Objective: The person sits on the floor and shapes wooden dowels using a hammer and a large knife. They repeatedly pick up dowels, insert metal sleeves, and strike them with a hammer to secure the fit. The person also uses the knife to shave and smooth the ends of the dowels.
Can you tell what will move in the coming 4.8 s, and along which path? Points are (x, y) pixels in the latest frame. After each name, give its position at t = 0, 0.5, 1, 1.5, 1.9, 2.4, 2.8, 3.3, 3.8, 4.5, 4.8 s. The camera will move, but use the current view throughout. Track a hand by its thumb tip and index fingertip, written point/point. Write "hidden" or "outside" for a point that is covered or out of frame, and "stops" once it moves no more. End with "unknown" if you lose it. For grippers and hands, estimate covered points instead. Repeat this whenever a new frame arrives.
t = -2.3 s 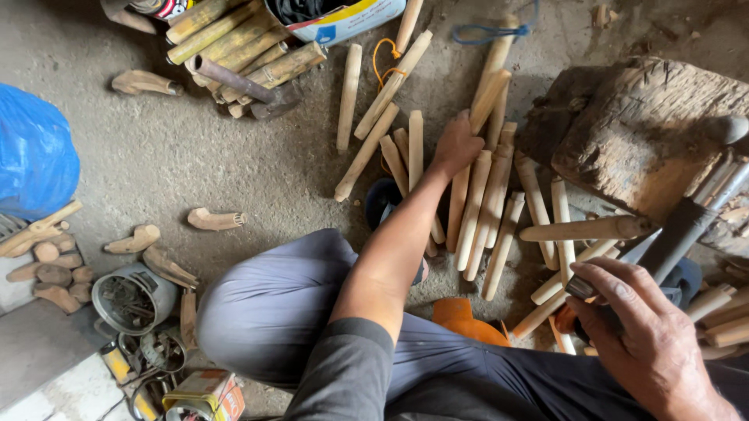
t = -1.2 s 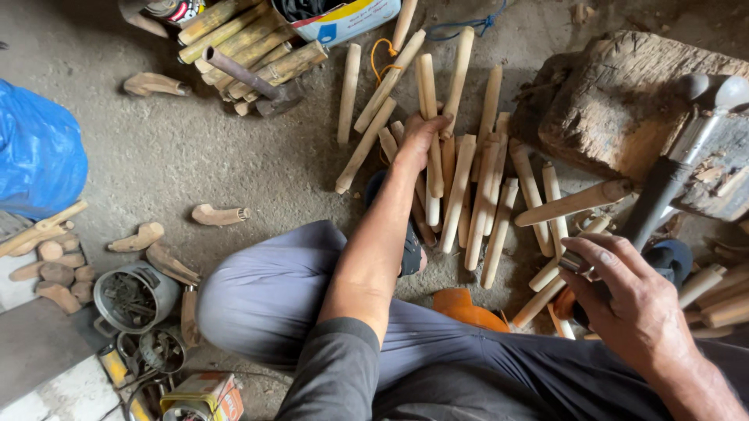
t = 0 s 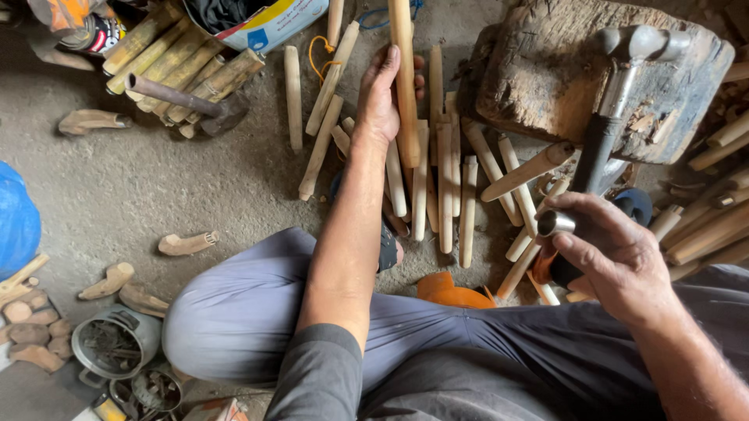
thick wooden dowel handle: (405, 76) (431, 90) (474, 154) (541, 223) (610, 235) (672, 325) (620, 293) (583, 307) (521, 272) (598, 294) (595, 267)
shiny metal sleeve: (555, 222) (557, 235) (592, 256) (740, 278) outside outside outside (710, 358) (660, 333) (689, 330) (682, 299)
left hand: (395, 51)/(406, 46) (412, 32)/(425, 41) (444, 106)/(458, 109) (510, 198)/(535, 189) (549, 221)/(587, 235) (706, 347)/(739, 315) (650, 323)/(679, 293) (621, 355)/(615, 323) (593, 305)/(589, 280) (631, 319)/(639, 286) (623, 287)/(617, 256)
right hand: (560, 244)/(551, 210) (543, 251)/(561, 216) (569, 272)/(607, 244) (706, 296)/outside outside outside (715, 388)/outside (672, 370)/(727, 327) (626, 331)/(670, 310) (674, 356)/(704, 296) (655, 330)/(703, 279)

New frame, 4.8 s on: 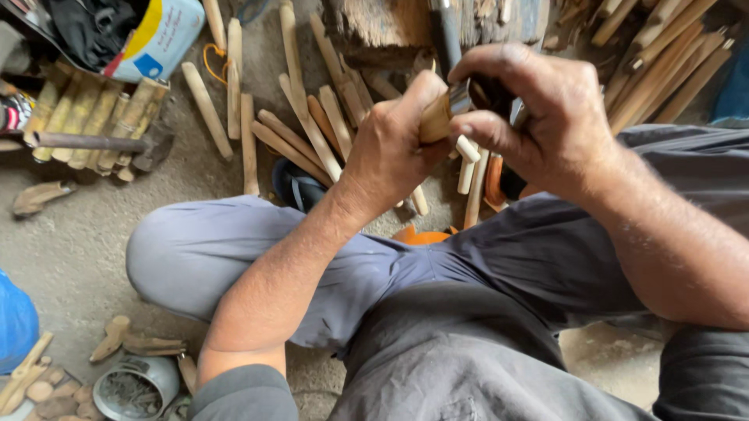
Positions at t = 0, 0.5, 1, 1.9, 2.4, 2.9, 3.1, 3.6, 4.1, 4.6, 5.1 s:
thick wooden dowel handle: (431, 122) (415, 84) (348, 83) (350, 88) (352, 96) outside outside outside outside outside outside
shiny metal sleeve: (461, 97) (435, 52) outside outside outside outside outside outside outside outside outside
ball-peen hammer with black grip: (445, 23) (445, 23) (445, 23) (445, 23) (445, 23) outside outside (623, 31) (527, 23) outside outside
left hand: (463, 130)/(437, 102) (449, 96)/(429, 55) (283, 2)/outside (296, 20)/outside (320, 33)/outside outside outside outside outside outside outside
right hand: (454, 133)/(471, 74) (498, 76)/(485, 46) (424, 142)/(393, 124) (412, 159)/(393, 136) (404, 156)/(399, 142) (448, 66)/(476, 8) (470, 40)/(473, 28) (581, 93)/(603, 49) (528, 76)/(560, 27) (560, 35)/(580, 8) (537, 65)/(572, 19)

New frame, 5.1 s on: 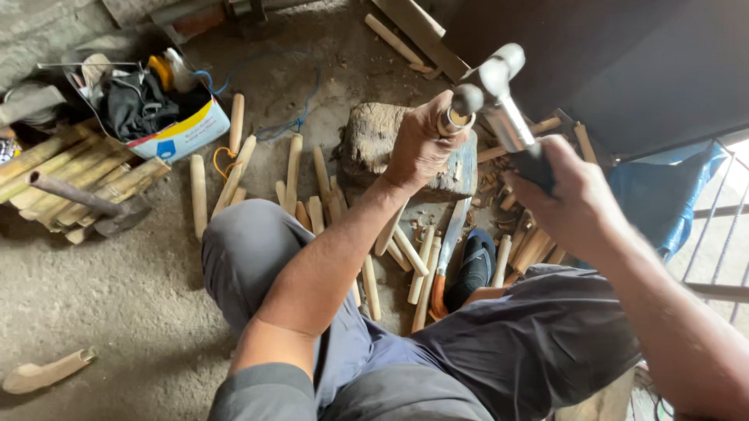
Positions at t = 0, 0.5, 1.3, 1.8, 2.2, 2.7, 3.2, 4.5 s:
thick wooden dowel handle: (447, 129) (448, 120) (450, 118) (449, 119) (433, 154) (450, 156) (439, 115) (439, 132)
shiny metal sleeve: (459, 117) (464, 105) (464, 104) (464, 105) (454, 80) (461, 67) (449, 95) (445, 122)
ball-peen hammer with black grip: (521, 143) (587, 115) (604, 117) (544, 140) (557, 179) (539, 195) (547, 172) (517, 147)
left hand: (474, 113)/(465, 113) (474, 113)/(464, 114) (473, 113)/(463, 116) (472, 110)/(461, 111) (473, 121)/(451, 80) (460, 112)/(472, 76) (475, 116)/(462, 105) (476, 123)/(470, 104)
right hand: (511, 181)/(526, 164) (560, 152)/(571, 138) (553, 149)/(577, 134) (531, 156)/(548, 145) (524, 201)/(539, 196) (506, 215)/(515, 214) (521, 203)/(537, 192) (512, 177)/(531, 156)

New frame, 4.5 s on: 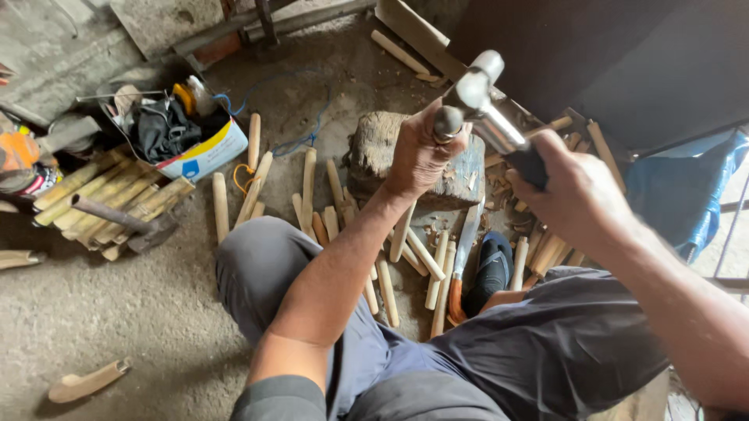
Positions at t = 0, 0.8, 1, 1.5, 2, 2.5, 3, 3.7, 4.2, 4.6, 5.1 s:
thick wooden dowel handle: (440, 138) (435, 114) (423, 163) (440, 158) (437, 159) (424, 171) (427, 132) (434, 131) (416, 137) (414, 167) (408, 172)
shiny metal sleeve: (445, 129) (446, 93) (445, 74) (446, 72) (443, 74) (436, 87) (435, 118) (443, 121) (437, 78) (425, 86) (412, 90)
ball-peen hammer with black grip: (515, 147) (556, 144) (555, 156) (545, 164) (545, 164) (538, 171) (527, 159) (529, 151) (463, 161) (454, 158) (454, 158)
large knife with orange-brown handle: (463, 249) (463, 249) (463, 249) (463, 249) (463, 249) (463, 249) (463, 249) (463, 249) (463, 249) (463, 249) (470, 234)
left hand: (475, 127)/(469, 109) (464, 117)/(444, 97) (458, 122)/(436, 89) (445, 119)/(453, 99) (429, 113)/(441, 65) (416, 110)/(453, 81) (462, 124)/(447, 127) (465, 128)/(455, 128) (441, 127)/(420, 102) (417, 136)/(426, 118) (396, 132)/(397, 85)
right hand: (515, 177)/(533, 156) (527, 173)/(551, 161) (511, 185)/(528, 182) (492, 200)/(496, 195) (493, 198)/(499, 194) (498, 203)/(507, 199) (510, 189)/(529, 175) (513, 165)/(536, 150) (452, 186)/(467, 181) (496, 181)/(498, 182) (453, 245)/(474, 241)

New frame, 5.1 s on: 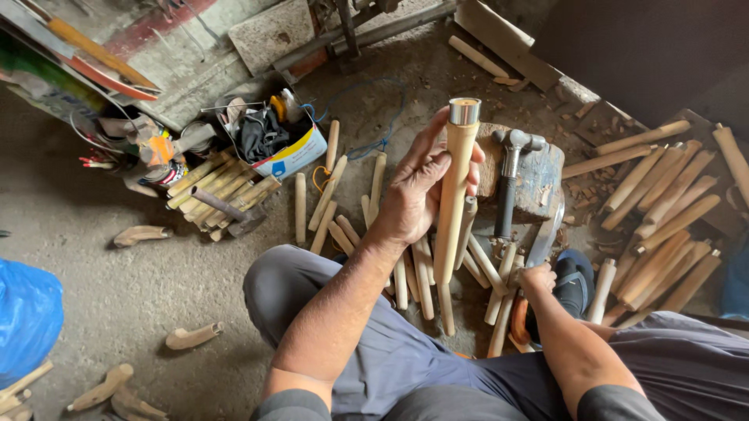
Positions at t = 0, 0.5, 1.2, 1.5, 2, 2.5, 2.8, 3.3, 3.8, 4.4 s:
thick wooden dowel handle: (453, 195) (436, 212) (469, 172) (491, 139) (496, 135) (490, 137) (491, 137) (502, 139) (484, 152) (497, 187)
shiny metal sleeve: (463, 111) (446, 132) (471, 165) (494, 133) (499, 128) (494, 132) (499, 132) (508, 132) (507, 91) (516, 91)
ball-peen hammer with black grip: (508, 179) (508, 179) (508, 218) (578, 184) (576, 215) (521, 181) (529, 184) (569, 175) (664, 182) (648, 201)
large knife with orange-brown handle: (538, 255) (539, 255) (525, 268) stops
left hand: (443, 154)/(448, 104) (424, 158)/(452, 145) (508, 151)/(491, 157) (526, 125)/(513, 135) (527, 130)/(514, 137) (523, 135)/(527, 121) (521, 137)/(523, 129) (528, 137)/(522, 138) (517, 147)/(490, 111) (511, 156)/(517, 135)
right hand: (518, 263)/(545, 262) (520, 257)/(540, 266) (489, 203)/(518, 187) (559, 173)/(569, 176) (582, 189)/(611, 152) (550, 178)/(570, 153) (545, 179)/(569, 160) (548, 181)/(570, 165) (617, 180)/(625, 172) (609, 193)/(613, 187)

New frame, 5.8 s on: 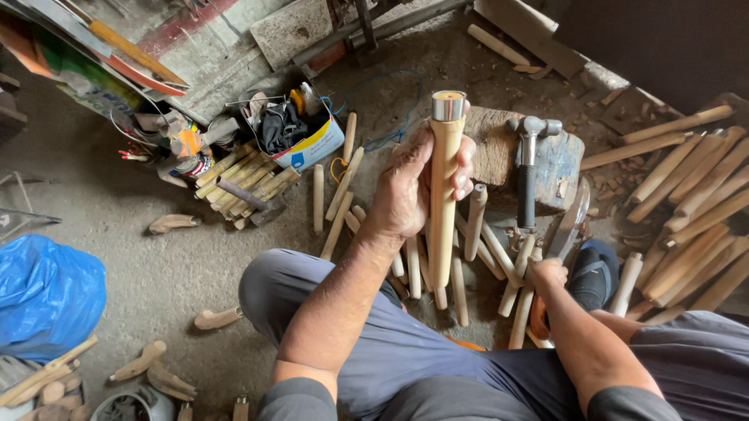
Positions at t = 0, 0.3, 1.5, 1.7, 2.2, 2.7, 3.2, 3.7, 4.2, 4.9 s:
thick wooden dowel handle: (444, 196) (439, 195) (440, 242) (445, 262) (448, 250) (442, 249) (476, 217) (477, 219) (440, 262) (453, 256)
shiny metal sleeve: (447, 106) (440, 109) (459, 161) (479, 179) (488, 199) (490, 202) (498, 201) stops
large knife with orange-brown handle: (558, 248) (555, 239) (604, 125) (488, 223) (485, 241) (479, 246) (458, 244) (430, 228) (465, 232) (449, 231)
left hand: (422, 136)/(461, 115) (418, 130)/(458, 109) (475, 196)/(473, 184) (493, 226)/(489, 198) (500, 230)/(497, 202) (498, 243)/(498, 207) (511, 239)/(499, 209) (501, 222)/(489, 205) (493, 227)/(495, 204) (502, 223)/(491, 197)
right hand: (528, 253)/(553, 262) (527, 244)/(550, 250) (600, 177)/(596, 173) (563, 247)/(545, 200) (555, 266)/(532, 207) (555, 268)/(527, 208) (538, 264)/(522, 218) (517, 249)/(517, 221) (547, 236)/(536, 203) (526, 243)/(521, 206)

